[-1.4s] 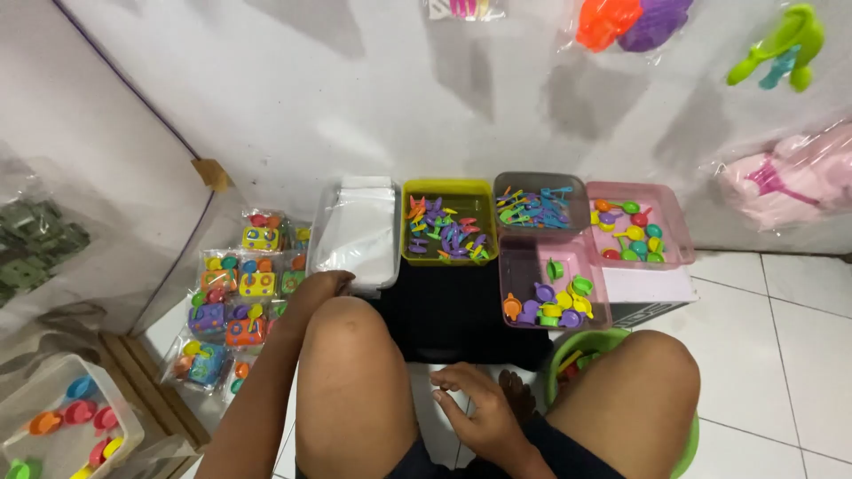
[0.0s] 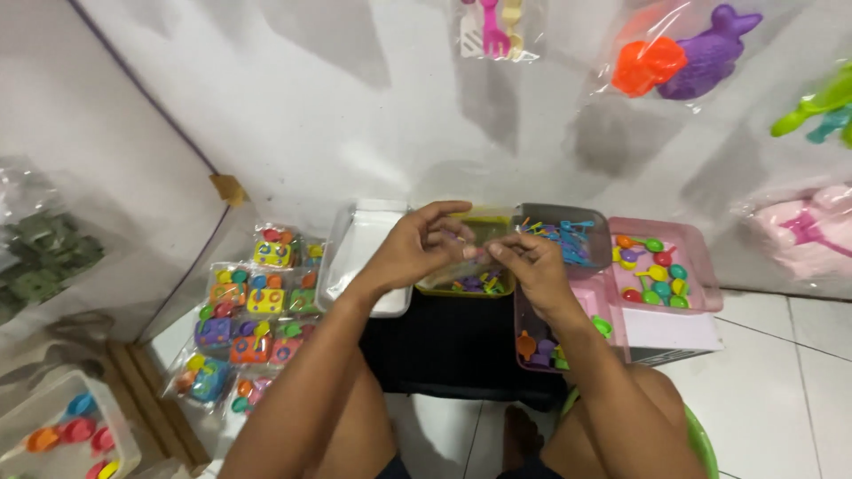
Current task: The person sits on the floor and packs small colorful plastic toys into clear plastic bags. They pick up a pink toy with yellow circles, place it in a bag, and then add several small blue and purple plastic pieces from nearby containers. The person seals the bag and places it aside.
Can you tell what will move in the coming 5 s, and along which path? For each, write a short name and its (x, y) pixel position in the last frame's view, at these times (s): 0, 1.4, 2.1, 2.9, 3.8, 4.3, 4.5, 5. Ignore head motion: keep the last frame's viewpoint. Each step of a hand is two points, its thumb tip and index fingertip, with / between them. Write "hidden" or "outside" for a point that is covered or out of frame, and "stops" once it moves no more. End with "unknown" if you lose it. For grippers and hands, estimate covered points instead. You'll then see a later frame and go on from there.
clear plastic bag: (469, 250) (510, 243) (559, 276) (614, 310) (603, 283) (548, 261) (511, 251) (488, 243)
pink toy stove with yellow circles: hidden hidden hidden hidden (663, 387) (715, 273) (634, 223) (564, 178)
left hand: (467, 257)/(468, 206) (482, 247)/(487, 238) (543, 270)/(549, 258) (598, 298)/(605, 290) (587, 277)/(593, 272) (532, 246)/(536, 230) (513, 231)/(518, 221) (484, 228)/(489, 221)
right hand: (492, 247)/(490, 243) (755, 379)/(747, 375) (598, 461)/(626, 443) (577, 430)/(588, 426) (679, 403)/(680, 397) (729, 295)/(765, 267) (646, 243)/(679, 205) (579, 190)/(605, 155)

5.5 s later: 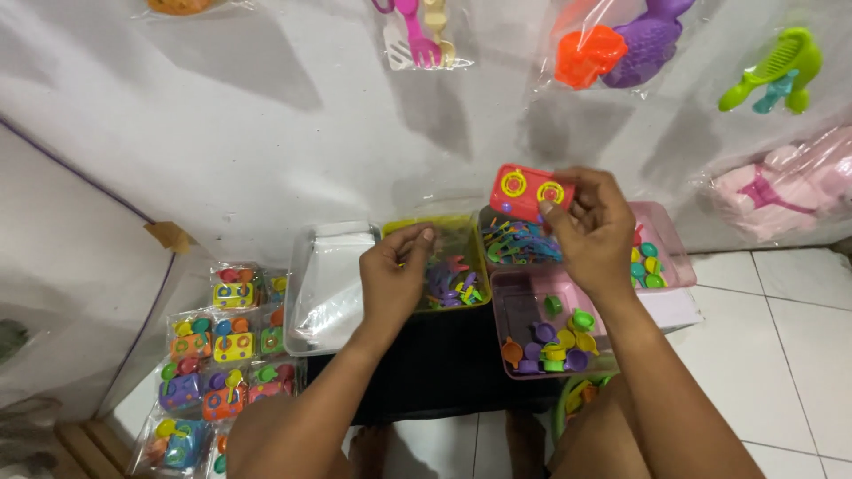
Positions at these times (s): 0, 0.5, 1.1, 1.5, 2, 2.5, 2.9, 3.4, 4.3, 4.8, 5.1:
clear plastic bag: (442, 250) (465, 258) (443, 269) (443, 269) (451, 287) (453, 289) (455, 293) (455, 296) (452, 287) (456, 293) (458, 294)
pink toy stove with yellow circles: (531, 194) (471, 229) (484, 233) (504, 209) (484, 228) (472, 233) (470, 230) (469, 233) (451, 225) (456, 229) (457, 233)
left hand: (428, 236)/(431, 225) (490, 273)/(469, 235) (435, 240)/(429, 231) (444, 255)/(437, 245) (451, 256)/(449, 247) (444, 253)/(440, 245) (443, 251)/(443, 246) (445, 252)/(442, 248) (442, 253)/(431, 239) (448, 259)/(424, 213) (443, 260)/(427, 218)
right hand: (545, 204)/(563, 174) (477, 238)/(477, 251) (503, 228)/(497, 242) (522, 220)/(530, 180) (500, 235)/(503, 197) (474, 269)/(485, 204) (471, 268)/(476, 254) (476, 272)/(486, 259) (476, 262)/(478, 254) (481, 259)/(483, 251) (486, 258)/(493, 253)

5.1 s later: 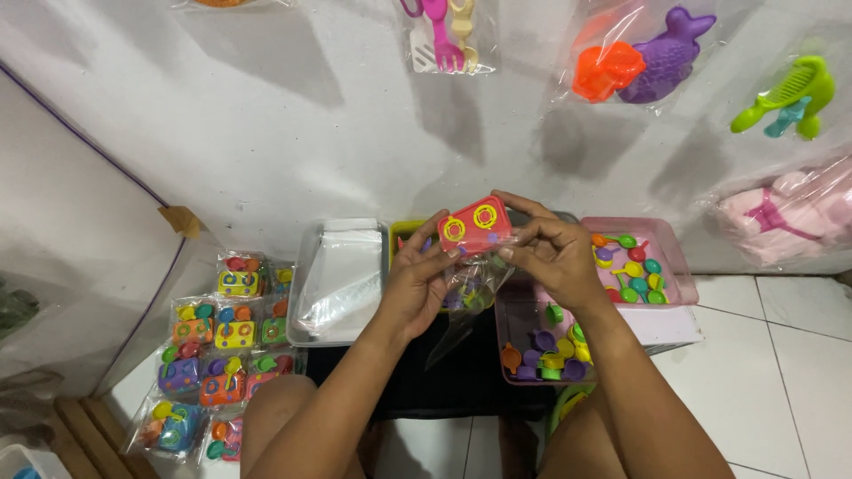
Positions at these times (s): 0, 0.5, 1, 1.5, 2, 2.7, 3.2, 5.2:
clear plastic bag: (471, 286) (476, 288) (480, 287) (483, 277) (485, 278) (462, 276) (487, 258) (452, 207)
pink toy stove with yellow circles: (474, 226) (475, 228) (476, 234) (482, 247) (486, 260) (460, 281) (487, 268) (455, 251)
left hand: (458, 252)/(444, 210) (457, 248)/(446, 211) (453, 246)/(449, 216) (456, 246)/(453, 221) (457, 242)/(465, 232) (459, 246)/(467, 241) (478, 281)/(474, 257) (433, 223)/(436, 215)
right hand: (501, 252)/(509, 248) (507, 247)/(519, 246) (510, 242)/(524, 243) (513, 237)/(522, 238) (516, 236)/(525, 237) (478, 266)/(484, 261) (503, 243)/(507, 225) unknown

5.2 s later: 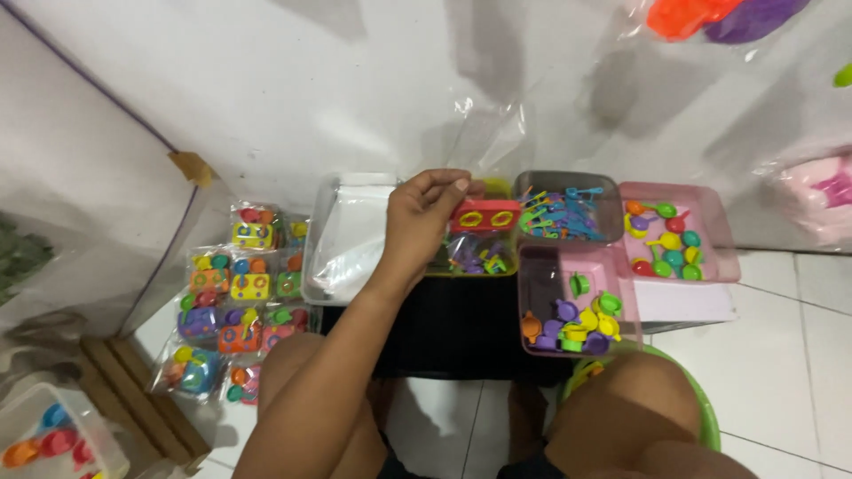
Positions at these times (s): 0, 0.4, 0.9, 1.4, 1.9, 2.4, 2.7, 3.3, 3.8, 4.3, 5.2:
clear plastic bag: (485, 166) (495, 167) (504, 162) (498, 173) (492, 166) (497, 159) (475, 161) (473, 155) (461, 153) (467, 172) (475, 238)
pink toy stove with yellow circles: (486, 216) (480, 220) (501, 212) (496, 223) (485, 234) (467, 224) (460, 229) (453, 224) (446, 225) (453, 253) (467, 302)
small purple plastic piece: hidden hidden hidden hidden hidden hidden hidden hidden (485, 208) (500, 213) (543, 232)
left hand: (463, 184)/(466, 174) (461, 182)/(465, 170) (479, 200)/(477, 190) (476, 195)/(476, 192) (470, 190)/(474, 182) (460, 184)/(463, 174) (453, 178)/(457, 169) (445, 179)/(450, 170) (434, 176)/(439, 167) (452, 193)/(452, 180) (473, 197)/(471, 187)

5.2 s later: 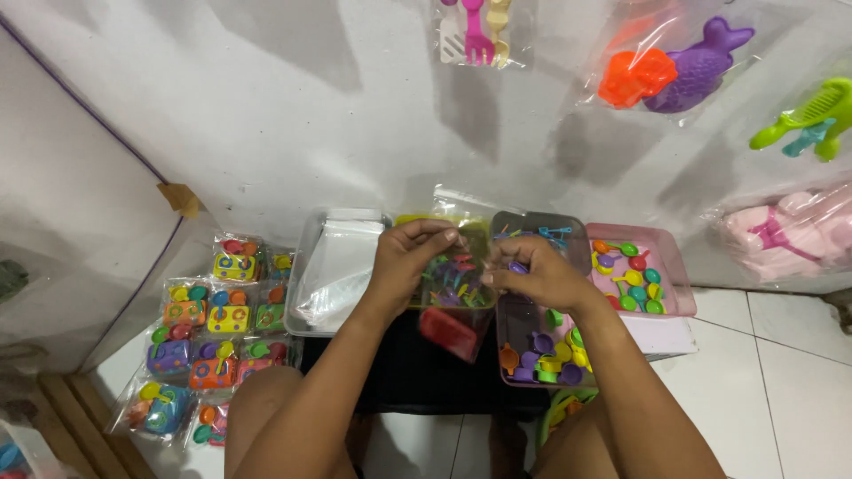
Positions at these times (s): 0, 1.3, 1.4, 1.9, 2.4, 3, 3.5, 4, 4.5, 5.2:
clear plastic bag: (457, 271) (478, 260) (483, 254) (484, 261) (482, 261) (486, 261) (506, 277) (497, 241) (496, 227) (500, 214)
pink toy stove with yellow circles: (449, 331) hidden hidden hidden (460, 293) (472, 298) (489, 320) (492, 307) (484, 282) (484, 282)
small purple plastic piece: (518, 267) (529, 222) (518, 225) (502, 251) (497, 250) (520, 247) (525, 252) (486, 280) (478, 244) (477, 246)
left hand: (456, 234)/(453, 226) (471, 250)/(466, 242) (476, 256)/(471, 247) (482, 259)/(478, 249) (479, 254)/(475, 244) (493, 275)/(486, 242) (487, 319)/(492, 295) (486, 297)/(489, 277) (482, 279)/(478, 254) (484, 277)/(483, 255)
right hand: (487, 279)/(488, 278) (532, 227)/(531, 210) (519, 233)/(518, 217) (508, 249)/(499, 244) (500, 256)/(495, 250) (507, 249)/(504, 250) (530, 242)/(526, 244) (524, 236)/(559, 173) (491, 255)/(491, 248) (488, 238)/(487, 241)

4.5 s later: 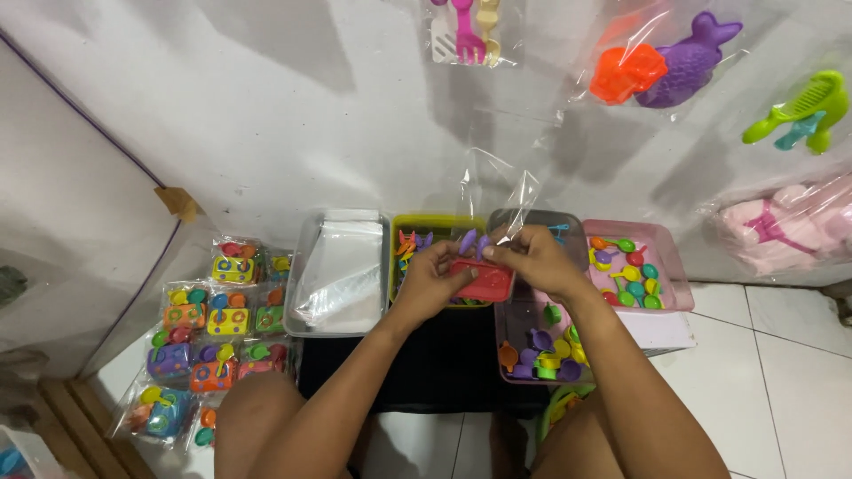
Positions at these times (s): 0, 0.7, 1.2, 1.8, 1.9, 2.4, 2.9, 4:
pink toy stove with yellow circles: (481, 281) (481, 281) (486, 281) (486, 280) (486, 279) (485, 277) (476, 272) (457, 262)
left hand: (479, 278)/(474, 253) (481, 276)/(479, 255) (477, 280)/(478, 253) (471, 273)/(471, 253) (471, 272)/(473, 255) (472, 271)/(470, 260) (468, 263)/(466, 250) (460, 252)/(456, 242)
right hand: (488, 254)/(488, 247) (484, 238)/(483, 241) (489, 237)/(488, 241) (490, 236)/(492, 238) (492, 236)/(496, 242) (488, 228)/(490, 231) (497, 226)/(496, 224) (494, 222)/(495, 225)

